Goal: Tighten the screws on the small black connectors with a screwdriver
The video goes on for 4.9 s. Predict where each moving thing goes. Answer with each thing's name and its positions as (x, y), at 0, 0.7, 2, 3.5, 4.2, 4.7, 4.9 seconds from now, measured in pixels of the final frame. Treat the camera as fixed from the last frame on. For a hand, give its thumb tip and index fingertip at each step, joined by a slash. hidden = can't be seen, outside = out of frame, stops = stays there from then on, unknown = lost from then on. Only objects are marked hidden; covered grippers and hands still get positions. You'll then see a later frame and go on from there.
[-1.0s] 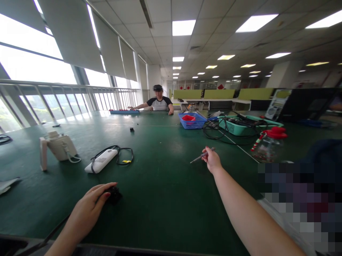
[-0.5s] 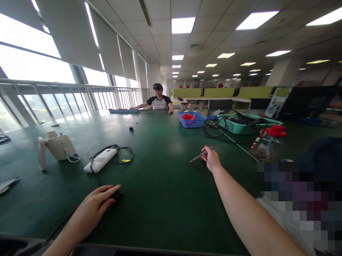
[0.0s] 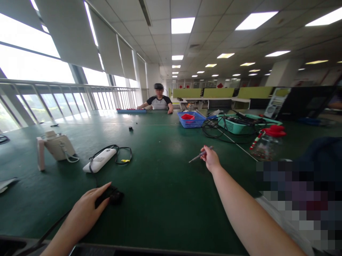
silver precision screwdriver: (201, 154) (201, 155) (200, 150) (184, 169) (185, 169) (187, 165) (189, 165)
black connector base: (115, 196) (119, 196) (180, 163) (175, 161) (174, 160) stops
left hand: (109, 196)/(111, 182) (110, 199)/(123, 183) (181, 164)/(184, 159) (177, 163)/(178, 157) stops
right hand: (203, 145)/(203, 151) (203, 145)/(203, 151) (202, 146)/(201, 148) (180, 170)/(183, 170) (178, 170)/(181, 172) (183, 164)/(184, 168) (185, 163)/(185, 166)

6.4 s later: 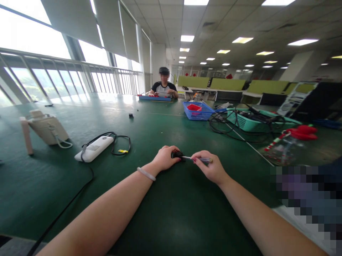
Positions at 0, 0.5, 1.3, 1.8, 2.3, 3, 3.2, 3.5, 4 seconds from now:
silver precision screwdriver: (197, 159) (195, 161) (200, 155) (196, 161) (198, 158) (201, 148) (196, 148) (195, 150) (205, 151)
left hand: (180, 159)/(179, 152) (180, 159)/(180, 151) (180, 163)/(183, 154) (182, 165)/(183, 154) (182, 164)/(183, 155) (172, 153)/(177, 150) (173, 155)/(175, 152) (183, 157)/(182, 150) (179, 162)/(182, 151)
right hand: (194, 158)/(192, 160) (191, 161)/(189, 161) (198, 151)/(196, 157) (192, 158)/(190, 163) (195, 155)/(193, 160) (198, 149)/(196, 145) (194, 149)/(193, 146) (193, 151)/(190, 147) (208, 146)/(202, 152)

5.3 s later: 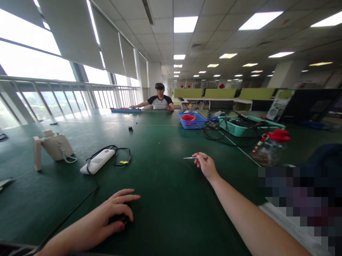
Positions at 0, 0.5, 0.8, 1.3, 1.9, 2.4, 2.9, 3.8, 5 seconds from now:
black connector base: (121, 219) (124, 210) (124, 210) (124, 210) (122, 209) (121, 209) (121, 208) (124, 206) (124, 209)
small black connector insert: hidden (120, 195) (117, 194) (116, 195) (114, 205) hidden hidden hidden hidden
left hand: (122, 222)/(131, 222) (121, 195)/(124, 189) (120, 198)/(121, 186) (119, 198)/(119, 186) (123, 205)/(120, 197) (126, 208)/(127, 197) (126, 206)/(128, 197) (121, 208)/(129, 195) (109, 213)/(115, 199)

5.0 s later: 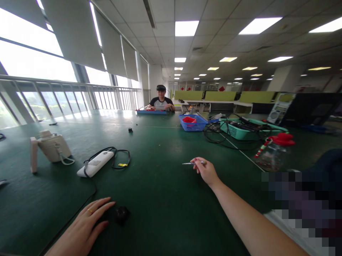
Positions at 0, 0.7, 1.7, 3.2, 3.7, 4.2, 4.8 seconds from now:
silver precision screwdriver: (194, 163) (195, 163) (194, 163) (194, 164) (192, 162) (187, 170) (185, 173)
black connector base: (122, 215) (122, 213) (126, 218) (137, 214) (179, 172) (174, 164) (174, 166)
left hand: (105, 219)/(113, 204) (113, 214)/(123, 198) (122, 224)/(134, 207) (133, 217)/(143, 205) (181, 174)/(183, 169) (176, 166)/(177, 157) (175, 168)/(177, 159)
right hand: (195, 159)/(191, 164) (195, 159)/(191, 164) (194, 159)/(190, 164) (194, 160)/(190, 164) (191, 163)/(188, 161) (183, 169)/(184, 172) (182, 173)/(181, 174)

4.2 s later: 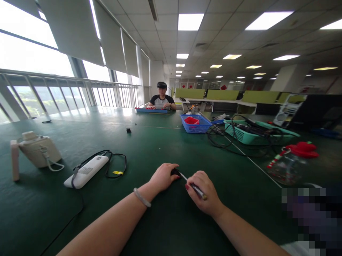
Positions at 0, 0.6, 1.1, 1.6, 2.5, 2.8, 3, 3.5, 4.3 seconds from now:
silver precision screwdriver: (192, 186) (190, 189) (187, 193) (185, 189) (182, 192) (184, 191) (185, 190) (182, 191) (184, 189)
right hand: (187, 185)/(188, 188) (185, 189)/(184, 190) (184, 192)/(180, 193) (183, 192)/(177, 186) (181, 197)/(174, 190) (184, 192)/(176, 188) (184, 191)/(177, 188) (183, 193)/(176, 192) (183, 190)/(177, 189)

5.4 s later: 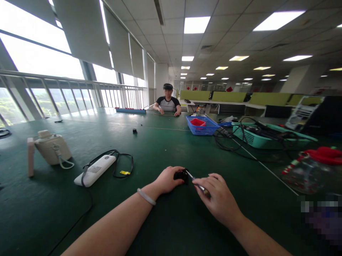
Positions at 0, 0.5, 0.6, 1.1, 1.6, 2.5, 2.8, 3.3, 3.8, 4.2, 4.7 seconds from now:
silver precision screwdriver: (198, 184) (203, 179) (205, 177) (202, 180) (203, 184) (202, 185) (198, 189) (198, 190) (198, 184) stops
left hand: (183, 182)/(184, 168) (184, 183)/(186, 171) (184, 184)/(186, 171) (184, 187)/(187, 175) (185, 188)/(189, 174) (184, 188)/(188, 174) (186, 190)/(188, 174) (186, 190)/(188, 174) (186, 188)/(188, 174) stops
right hand: (199, 185)/(193, 183) (203, 179)/(199, 177) (207, 178)/(202, 177) (202, 178)/(199, 180) (205, 181)/(201, 184) (204, 183)/(200, 186) (199, 190)/(195, 191) (197, 190)/(194, 190) (198, 185)/(195, 184) stops

